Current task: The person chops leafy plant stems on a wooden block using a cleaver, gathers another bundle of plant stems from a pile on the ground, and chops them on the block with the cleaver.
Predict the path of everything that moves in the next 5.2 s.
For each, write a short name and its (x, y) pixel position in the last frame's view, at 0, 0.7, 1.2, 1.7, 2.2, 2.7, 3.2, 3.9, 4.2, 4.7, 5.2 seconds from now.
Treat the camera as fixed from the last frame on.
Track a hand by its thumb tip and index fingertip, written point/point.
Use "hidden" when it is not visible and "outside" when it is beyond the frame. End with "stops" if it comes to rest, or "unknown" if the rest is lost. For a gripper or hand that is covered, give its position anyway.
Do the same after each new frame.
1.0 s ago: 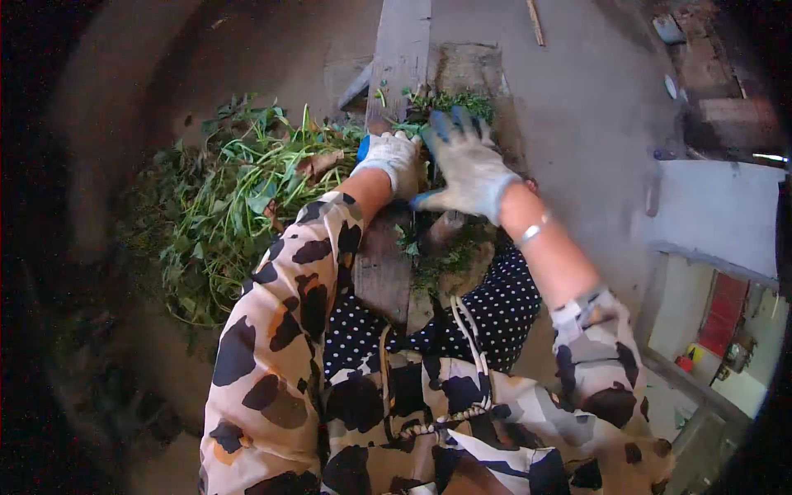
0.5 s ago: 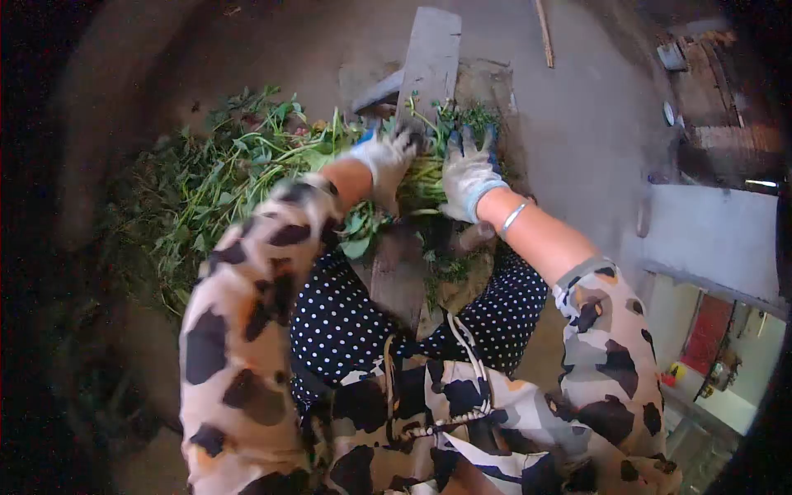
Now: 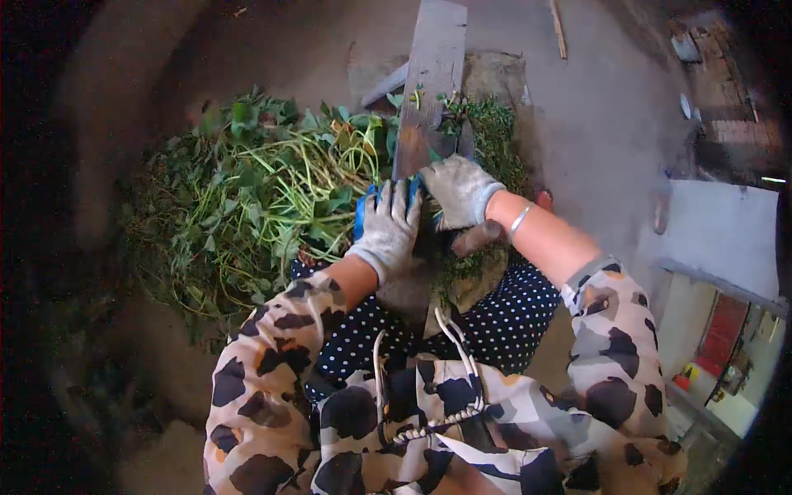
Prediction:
cleaver with wooden handle: (455, 235) (498, 179) (464, 208) (461, 215) (467, 211) (471, 203) (484, 174) (453, 206) (434, 244) stops
bundle of leafy green stems: (340, 204) (349, 199) (340, 199) (342, 197) (334, 194) (334, 191) (332, 184) (335, 182) (336, 181) (350, 216) (321, 220)
left hand: (412, 241)/(411, 184) (412, 212)/(420, 177) (405, 217)/(415, 181) (405, 219)/(416, 178) (405, 218)/(414, 184) (412, 212)/(419, 178) (417, 206)/(423, 179) (420, 207)/(424, 168) (418, 205)/(422, 168) (394, 222)/(407, 145) (394, 252)/(386, 192)
right hand: (439, 220)/(437, 181) (536, 96)/(523, 104) (502, 182)/(498, 176) (495, 207)/(490, 201) (506, 154)/(495, 146) (504, 134)/(493, 130) (500, 82)/(498, 74) (485, 184)/(476, 177) (456, 218)/(466, 173) (427, 220)/(432, 177) (423, 223)/(418, 183)

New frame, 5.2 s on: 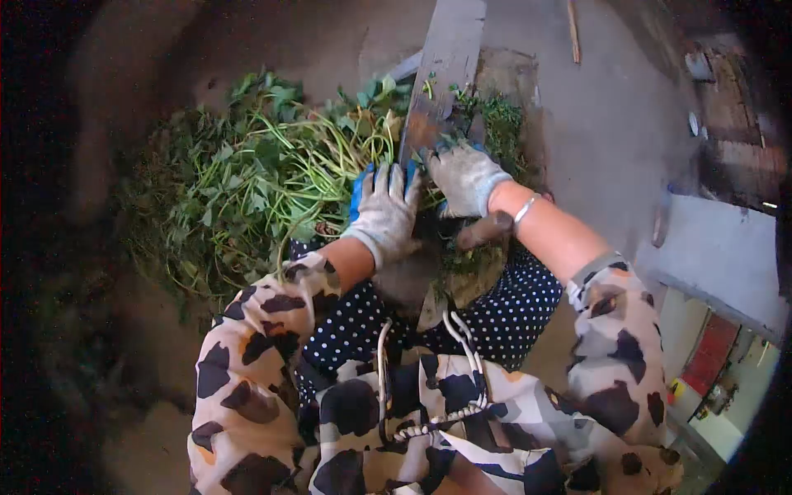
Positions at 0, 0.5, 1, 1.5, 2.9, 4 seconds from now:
cleaver with wooden handle: (458, 225) (458, 225) (520, 123) (519, 128) (467, 190) (485, 173)
bundle of leafy green stems: (337, 192) (344, 161) (362, 167) (352, 185) (350, 167) (360, 158)
left hand: (410, 231)/(409, 169) (405, 195)/(417, 152) (424, 192)/(433, 154) (416, 206)/(429, 166) (429, 186)/(435, 158) (433, 186)/(436, 162)
right hand: (442, 203)/(439, 163) (490, 204)/(497, 165) (543, 16)/(536, 24) (549, 20)/(542, 27) (489, 189)/(490, 182) (549, 90)/(534, 101)

